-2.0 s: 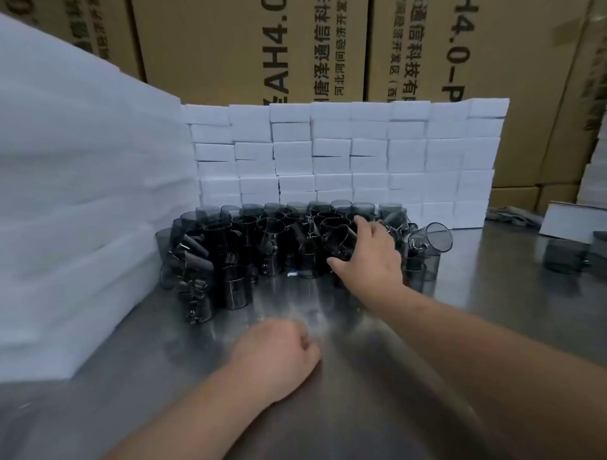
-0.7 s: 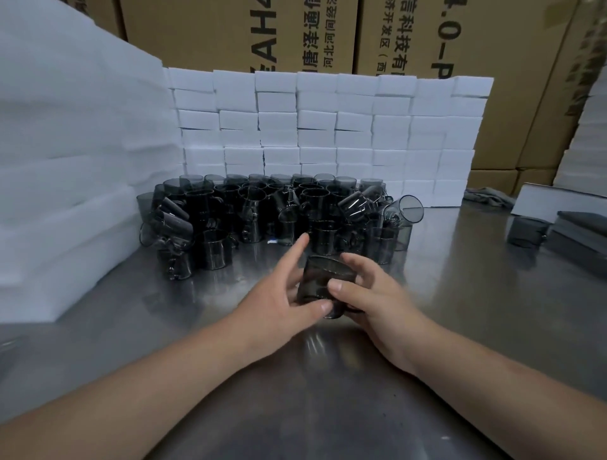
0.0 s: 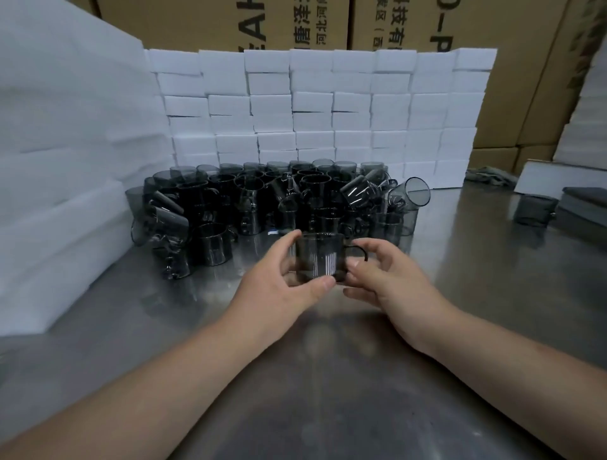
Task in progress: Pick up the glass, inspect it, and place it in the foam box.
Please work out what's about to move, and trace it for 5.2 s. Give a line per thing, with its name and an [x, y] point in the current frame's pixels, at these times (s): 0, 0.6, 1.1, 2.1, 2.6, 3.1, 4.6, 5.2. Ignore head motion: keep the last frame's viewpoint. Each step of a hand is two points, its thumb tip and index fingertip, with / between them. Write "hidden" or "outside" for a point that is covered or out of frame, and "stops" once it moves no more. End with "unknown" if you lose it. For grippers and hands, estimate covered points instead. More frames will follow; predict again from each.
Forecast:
smoky gray glass mug: [321, 257] [323, 256] [320, 259] [323, 250] [340, 251] [338, 252] [324, 259] [329, 251]
left hand: [333, 285]/[305, 227] [326, 275]/[299, 218] [329, 282]/[320, 235] [301, 244]/[334, 247] [337, 285]/[341, 254] [329, 271]/[337, 268] [316, 254]/[316, 240] [292, 243]/[289, 222]
right hand: [342, 257]/[348, 242] [335, 258]/[330, 253] [329, 268]/[330, 255] [329, 262]/[314, 258] [334, 245]/[336, 226] [356, 229]/[333, 246] [314, 294]/[325, 228] [316, 284]/[332, 222]

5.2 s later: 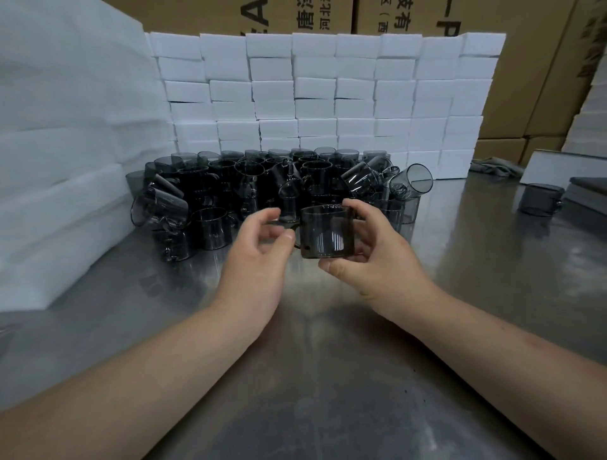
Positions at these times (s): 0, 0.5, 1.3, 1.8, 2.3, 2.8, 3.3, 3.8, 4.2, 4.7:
smoky gray glass mug: [326, 231] [326, 245] [323, 250] [336, 227] [340, 224] [305, 229] [303, 225] [318, 231] [324, 214] [314, 226]
left hand: [289, 224]/[287, 202] [318, 263]/[326, 258] [323, 265]/[340, 256] [292, 227]/[290, 229] [325, 245]/[326, 220] [301, 227]/[307, 221] [276, 211]/[319, 232] [297, 228]/[311, 258] [288, 225]/[299, 237] [300, 224]/[312, 225]
right hand: [312, 264]/[330, 202] [339, 252]/[336, 194] [316, 285]/[316, 224] [334, 258]/[332, 217] [316, 254]/[344, 209] [339, 252]/[320, 209] [328, 240]/[326, 216] [346, 222]/[339, 240] [347, 223]/[345, 224] [339, 240]/[330, 233]

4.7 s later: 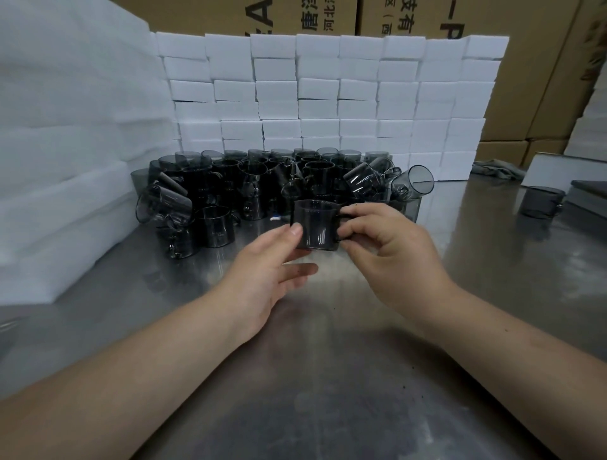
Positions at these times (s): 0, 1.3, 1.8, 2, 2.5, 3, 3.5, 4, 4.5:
smoky gray glass mug: [316, 225] [325, 226] [323, 229] [330, 224] [425, 173] [369, 175] [305, 209] [281, 238] [226, 208]
white foam box with cup holes: hidden hidden hidden hidden [323, 233] [324, 263] [310, 277] stops
right hand: [341, 239]/[332, 232] [351, 232]/[343, 242] [350, 233]/[342, 240] [356, 228]/[347, 236] [444, 190]/[431, 195] [403, 180]/[388, 185] [343, 201]/[334, 209] [322, 221]/[308, 219] [337, 263]/[330, 219]

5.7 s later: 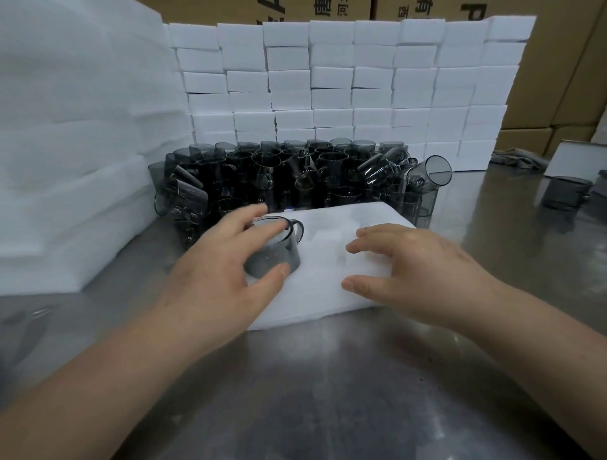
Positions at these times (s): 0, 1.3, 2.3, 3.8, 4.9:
smoky gray glass mug: [272, 247] [276, 259] [281, 260] [291, 261] [291, 261]
white foam box with cup holes: [322, 264] [322, 264] [322, 264] [342, 267] [349, 271]
left hand: [287, 264]/[289, 214] [299, 261]/[301, 230] [273, 254]/[292, 223] [273, 248]/[283, 213] [202, 179]/[185, 175]
right hand: [337, 281]/[331, 243] [336, 282]/[330, 244] [339, 282]/[331, 245] [327, 295]/[318, 232] [335, 268]/[318, 239]

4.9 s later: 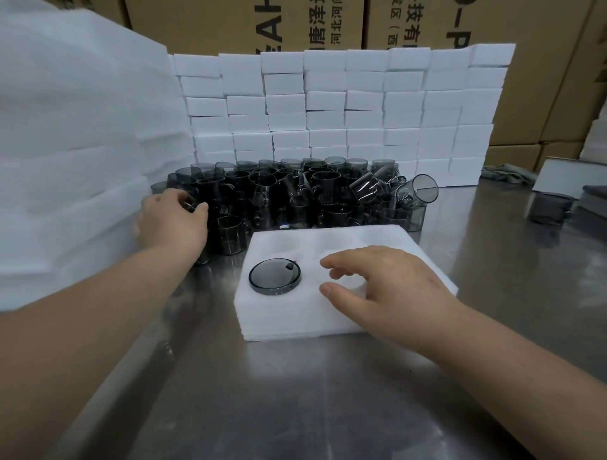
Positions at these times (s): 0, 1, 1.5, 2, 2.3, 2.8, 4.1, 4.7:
smoky gray glass mug: [175, 211] [308, 224] [310, 238] [320, 236] [330, 225] [335, 227] [306, 219] [310, 216]
left hand: [201, 199]/[185, 195] [301, 223]/[274, 181] [306, 229]/[276, 179] [312, 225]/[296, 181] [315, 225]/[298, 194] [325, 233]/[317, 203] [313, 223]/[280, 177] [311, 208]/[331, 196]
right hand: [319, 284]/[306, 256] [322, 267]/[338, 190] [322, 272]/[336, 191] [323, 266]/[321, 222] [326, 260]/[338, 197] [322, 263]/[349, 198] [343, 249]/[354, 188] [343, 246]/[360, 191]

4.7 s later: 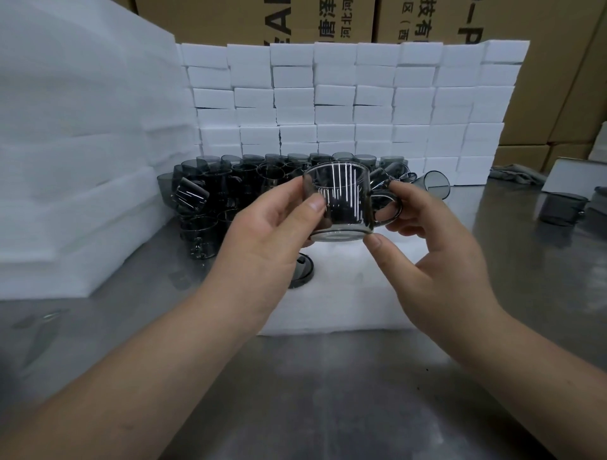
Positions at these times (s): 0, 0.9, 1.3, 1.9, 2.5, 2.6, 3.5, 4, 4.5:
smoky gray glass mug: [339, 201] [344, 203] [348, 206] [358, 210] [349, 215] [347, 216] [350, 210] [364, 199] [355, 198]
left hand: [332, 197]/[352, 185] [317, 197]/[340, 182] [326, 202]/[355, 188] [341, 211]/[342, 184] [327, 190]/[339, 238] [324, 188]/[333, 240] [334, 198]/[345, 217] [355, 236]/[341, 159] [358, 225]/[330, 154]
right hand: [362, 238]/[382, 181] [369, 230]/[388, 180] [375, 225]/[389, 184] [388, 213]/[384, 211] [408, 210]/[382, 233] [406, 209]/[384, 240] [404, 209]/[376, 206] [404, 208]/[398, 167] [371, 222]/[398, 165]

